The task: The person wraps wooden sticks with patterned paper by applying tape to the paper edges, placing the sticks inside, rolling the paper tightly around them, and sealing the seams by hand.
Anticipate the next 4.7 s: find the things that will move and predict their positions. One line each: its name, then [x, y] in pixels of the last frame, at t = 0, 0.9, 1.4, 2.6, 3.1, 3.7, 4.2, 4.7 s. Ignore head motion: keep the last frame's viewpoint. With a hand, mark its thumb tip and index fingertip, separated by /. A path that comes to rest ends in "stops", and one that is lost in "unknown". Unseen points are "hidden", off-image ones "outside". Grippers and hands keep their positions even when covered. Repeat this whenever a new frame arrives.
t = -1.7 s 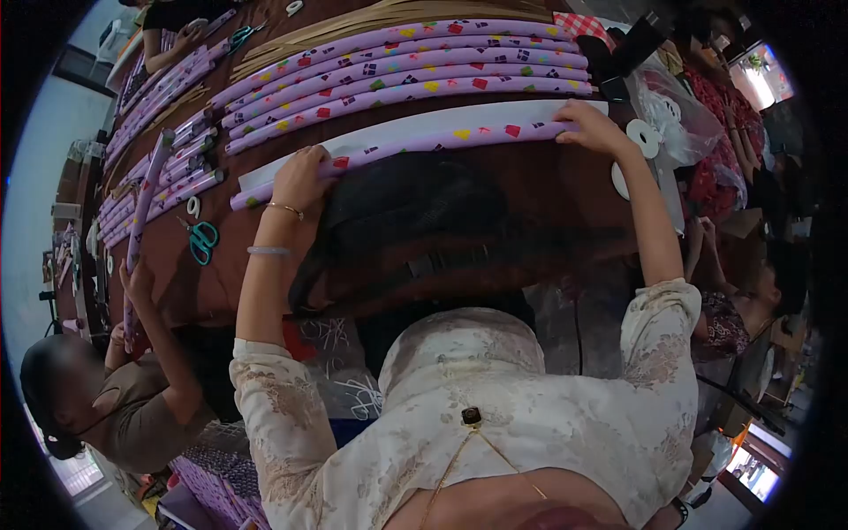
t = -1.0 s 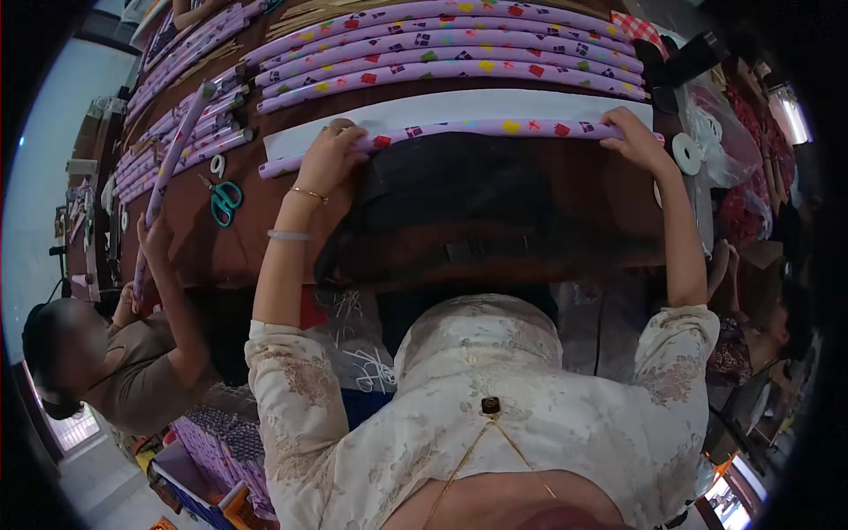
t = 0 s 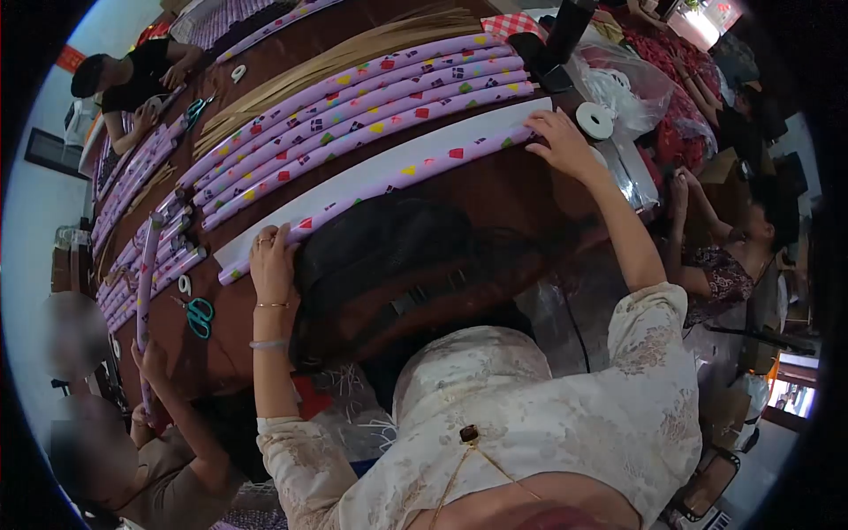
long tan strip: hidden hidden hidden [341, 73] [335, 64] [408, 63] [533, 82] [653, 265]
left hand: [293, 246]/[286, 226] [263, 327]/[253, 321] [260, 329]/[257, 324] [265, 328]/[261, 322] [243, 320]/[243, 315] unknown
right hand: [530, 146]/[529, 123] [359, 55]/[359, 50] [352, 72]/[348, 64] [395, 59]/[395, 57] outside unknown

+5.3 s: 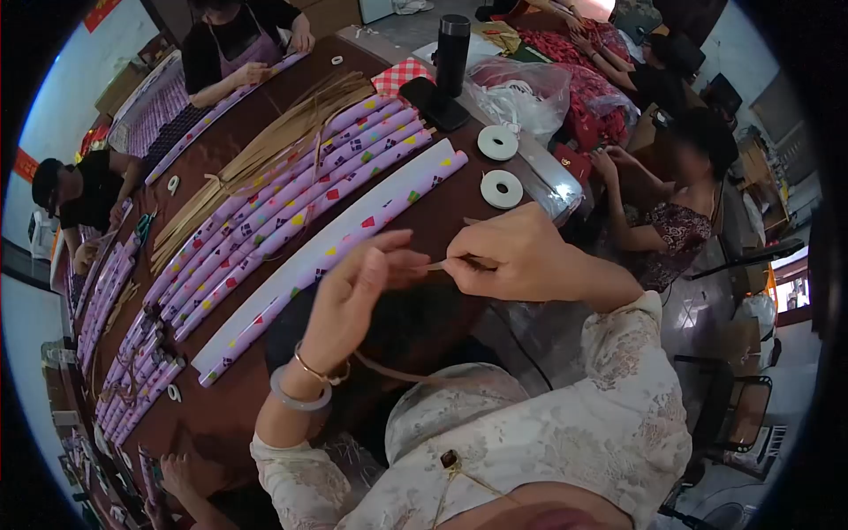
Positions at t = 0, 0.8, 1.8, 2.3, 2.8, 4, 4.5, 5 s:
long tan strip: [398, 375] [351, 326] [310, 332] [318, 304] [299, 292] [307, 317] [301, 280] [290, 260]
long tan strip: [318, 159] [318, 159] [318, 159] [318, 173] [272, 160] [244, 196] hidden hidden
left hand: [379, 252]/[398, 237] [265, 402]/[265, 399] [227, 398]/[226, 397] [225, 384]/[225, 380] [233, 399]/[234, 396] [215, 404]/[217, 402] [187, 394]/[188, 393] [177, 379]/[181, 376]
right hand: [457, 264]/[468, 260] [436, 253]/[446, 250] [429, 226]/[441, 230] [323, 218]/[312, 214] [270, 164]/[268, 157] [386, 254]/[391, 246] [475, 142]/[480, 146] [456, 130]/[457, 128]

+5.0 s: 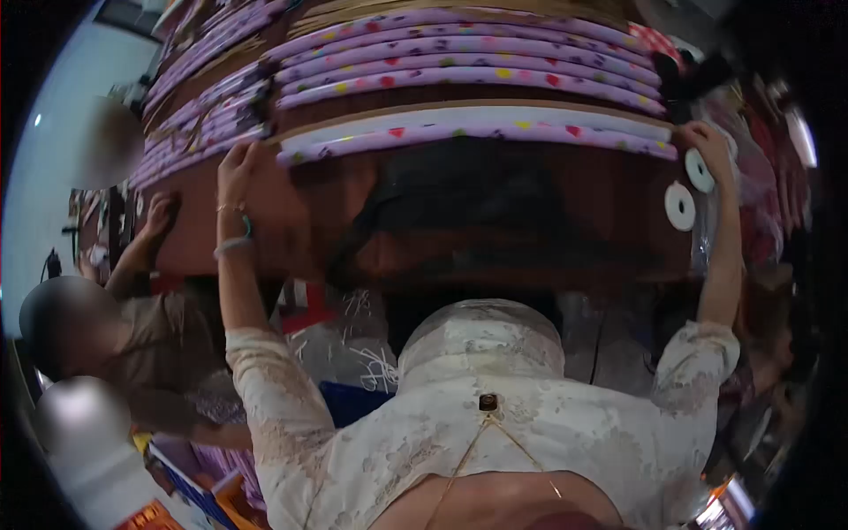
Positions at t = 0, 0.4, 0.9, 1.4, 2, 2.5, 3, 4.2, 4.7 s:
long tan strip: [480, 102] [451, 102] [453, 102] [457, 104] [457, 105] [466, 109] [485, 110] [466, 107] [464, 109]
left hand: [255, 143]/[260, 143] [263, 146]/[263, 143] [275, 144]/[274, 141] [277, 141]/[266, 139] stops

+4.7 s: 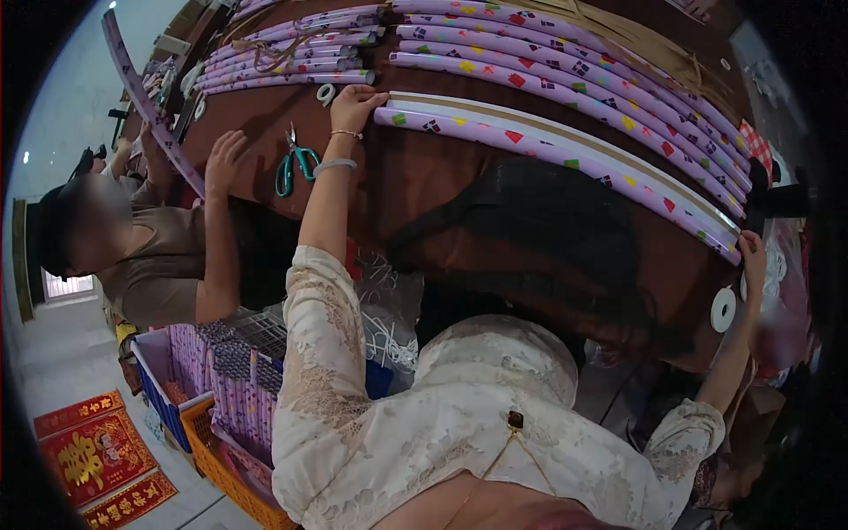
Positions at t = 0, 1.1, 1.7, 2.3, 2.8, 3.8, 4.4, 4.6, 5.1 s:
long tan strip: [578, 138] [577, 141] [599, 152] [600, 153] [604, 152] [601, 150] [586, 145] [582, 148] [574, 144]
right hand: [742, 235]/[742, 231] [739, 234]/[739, 231] [736, 235]/[739, 231] [736, 233]/[742, 231] [705, 209]/[705, 201] [740, 236]/[736, 239] [692, 206]/[691, 204] [673, 194]/[672, 194] [625, 168]/[628, 167]

